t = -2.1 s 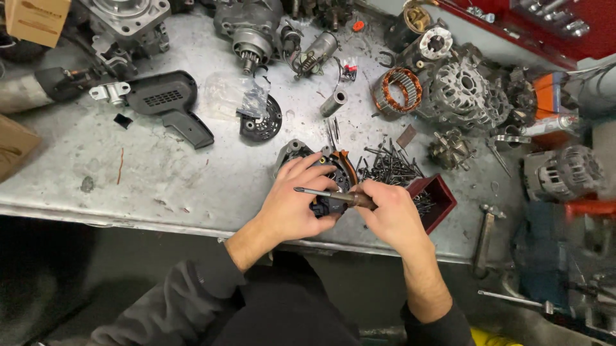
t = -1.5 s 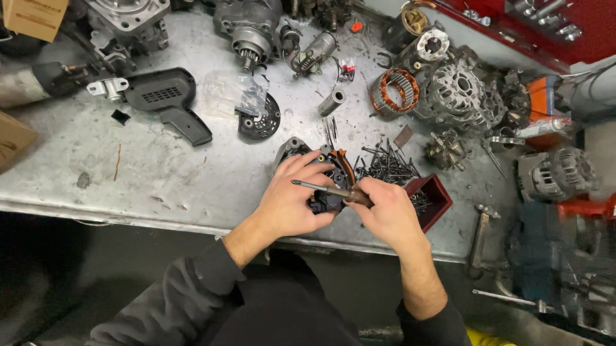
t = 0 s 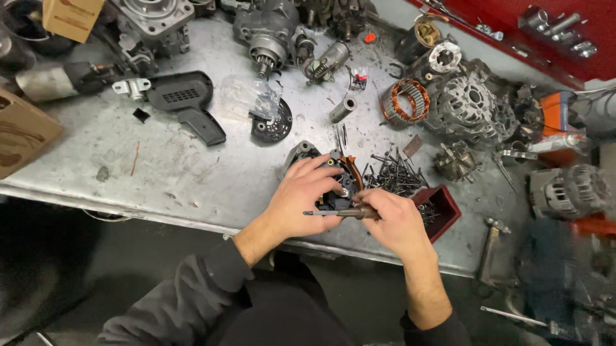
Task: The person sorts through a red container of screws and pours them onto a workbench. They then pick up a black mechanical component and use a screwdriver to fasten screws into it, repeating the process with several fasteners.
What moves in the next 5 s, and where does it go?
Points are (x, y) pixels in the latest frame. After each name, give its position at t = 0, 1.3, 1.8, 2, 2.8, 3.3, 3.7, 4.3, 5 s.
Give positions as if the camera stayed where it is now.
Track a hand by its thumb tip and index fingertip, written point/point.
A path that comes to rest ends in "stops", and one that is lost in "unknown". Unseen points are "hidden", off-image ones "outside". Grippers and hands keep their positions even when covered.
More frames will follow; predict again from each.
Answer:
brown-handled screwdriver: (350, 212) (424, 195) (421, 193) (418, 192) (408, 201) (410, 197) (399, 210) (390, 202) (382, 200)
alternator with black regulator: (321, 180) (332, 202) (330, 199) (328, 197) (325, 183) stops
left hand: (334, 219)/(337, 193) (377, 217)/(378, 203) (372, 216)/(373, 205) (372, 214)/(372, 201) (432, 239)/(452, 184) (440, 236)/(456, 171) (426, 239)/(432, 214) (419, 234)/(439, 183) (416, 229)/(421, 200)
right hand: (365, 213)/(359, 199) (414, 198)/(447, 166) (411, 197)/(442, 165) (410, 197)/(437, 164) (373, 218)/(377, 195) (367, 213)/(373, 201) (369, 219)/(373, 204) (361, 216)/(367, 199) (351, 211)/(364, 189)

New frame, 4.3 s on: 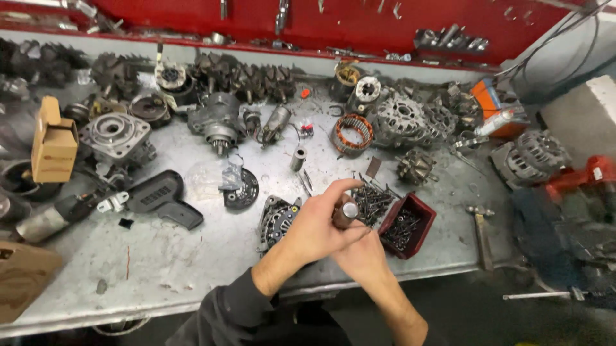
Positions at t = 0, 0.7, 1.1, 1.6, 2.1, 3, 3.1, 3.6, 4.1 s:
brown-handled screwdriver: (342, 217) (338, 218) (342, 215) (342, 213) (345, 217) (336, 227) (338, 230) (343, 216) (344, 219)
alternator with black regulator: (282, 224) (282, 224) (282, 224) (282, 224) (282, 224) (298, 241) (294, 239) (297, 238) (295, 232)
left hand: (365, 234)/(361, 187) (365, 231)/(359, 206) (363, 230)/(354, 206) (352, 233)/(356, 197) (351, 234)/(352, 201) (332, 251)/(326, 213) (314, 233)/(311, 203) (328, 233)/(327, 213) (335, 243)/(333, 233)
right hand: (330, 239)/(331, 222) (325, 239)/(329, 216) (325, 239)/(330, 221) (328, 237)/(330, 226) (330, 239)/(331, 226) (354, 238)/(332, 211) (350, 241)/(347, 215) (353, 212)/(362, 198) (351, 220)/(359, 202)

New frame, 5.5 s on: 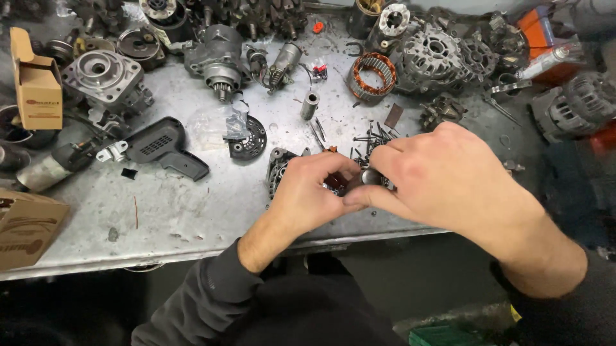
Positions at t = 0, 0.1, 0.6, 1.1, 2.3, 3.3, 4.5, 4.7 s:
brown-handled screwdriver: (358, 182) (361, 184) (359, 184) (353, 186) (357, 151) (357, 148) (340, 146) (336, 145)
alternator with black regulator: (292, 176) (292, 176) (292, 176) (292, 176) (310, 200) (312, 196) stops
left hand: (365, 199)/(358, 171) (364, 203)/(360, 177) (359, 204)/(357, 180) (350, 214)/(349, 186) (347, 184)/(345, 169) (343, 178)/(340, 171) (337, 167)/(330, 157) (332, 163)/(324, 160)
right hand: (363, 202)/(386, 170) (362, 205)/(376, 168) (360, 208)/(385, 181) (353, 204)/(378, 181) (378, 155)/(381, 133) (359, 153)/(392, 136) (332, 150)/(373, 143) (334, 146)/(352, 131)

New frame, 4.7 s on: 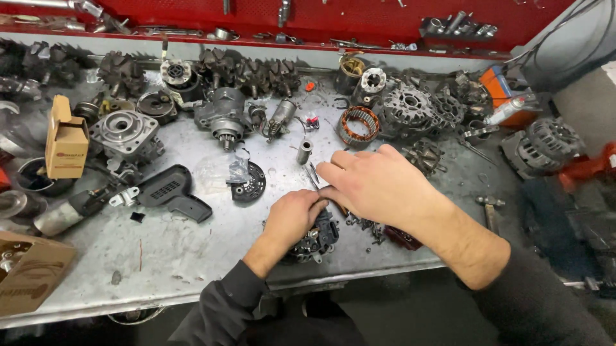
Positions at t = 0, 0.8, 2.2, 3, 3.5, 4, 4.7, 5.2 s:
brown-handled screwdriver: (327, 190) hidden hidden (317, 223) (328, 214) (330, 214) (287, 220) (286, 218)
alternator with black regulator: (308, 234) (295, 228) (287, 211) (287, 211) (294, 211) (291, 219) (290, 223) (292, 224)
left hand: (326, 205)/(318, 203) (310, 239)/(280, 210) (323, 297)/(308, 268) (294, 268)/(265, 231) (292, 262)/(293, 200) (294, 258)/(283, 208) (293, 257)/(275, 229) (294, 264)/(271, 237)
right hand: (325, 191)/(341, 178) (291, 174)/(294, 175) (314, 173)/(317, 175) (307, 237)/(307, 256) (328, 213)/(342, 235) (369, 176)/(370, 198) (306, 190)/(314, 207) (298, 217)/(300, 195)

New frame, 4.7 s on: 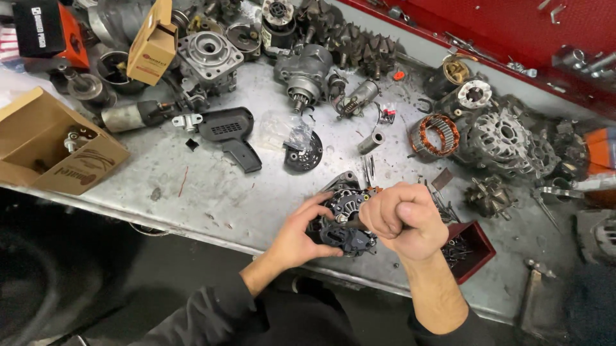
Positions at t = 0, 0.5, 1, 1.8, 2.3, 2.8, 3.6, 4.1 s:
brown-handled screwdriver: (371, 227) (374, 227) (425, 229) (434, 220) (436, 201) (402, 189) (424, 232) (422, 228)
left hand: (340, 254)/(332, 219) (342, 264)/(329, 227) (424, 260)/(419, 235) (413, 237)/(420, 226) (419, 230)/(429, 219) (404, 218)/(411, 205) (383, 245)/(390, 221) (350, 249)/(361, 208)
right hand: (410, 207)/(404, 225) (391, 233)/(399, 208) (432, 248)/(458, 227) (384, 283)/(377, 226) unknown

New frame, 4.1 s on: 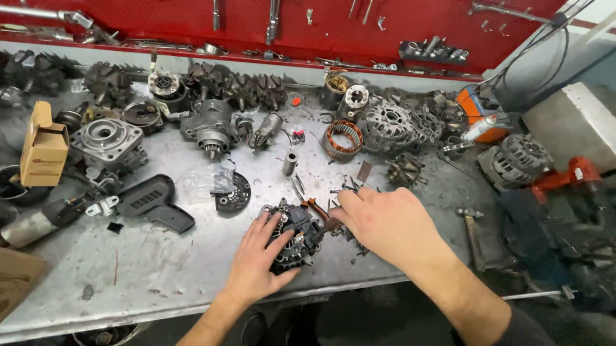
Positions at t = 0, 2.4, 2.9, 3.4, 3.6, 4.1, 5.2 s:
brown-handled screwdriver: (331, 225) (336, 189) (333, 182) (328, 205) (325, 217) (338, 211) (328, 201)
alternator with black regulator: (290, 237) (283, 282) (283, 282) (283, 282) (283, 282) (293, 251) (289, 224)
left hand: (296, 272)/(290, 230) (348, 220)/(355, 216) (346, 212)/(353, 208) (345, 224)/(345, 214) (338, 237)/(333, 211) (300, 233)/(288, 204) (297, 239)/(283, 202)

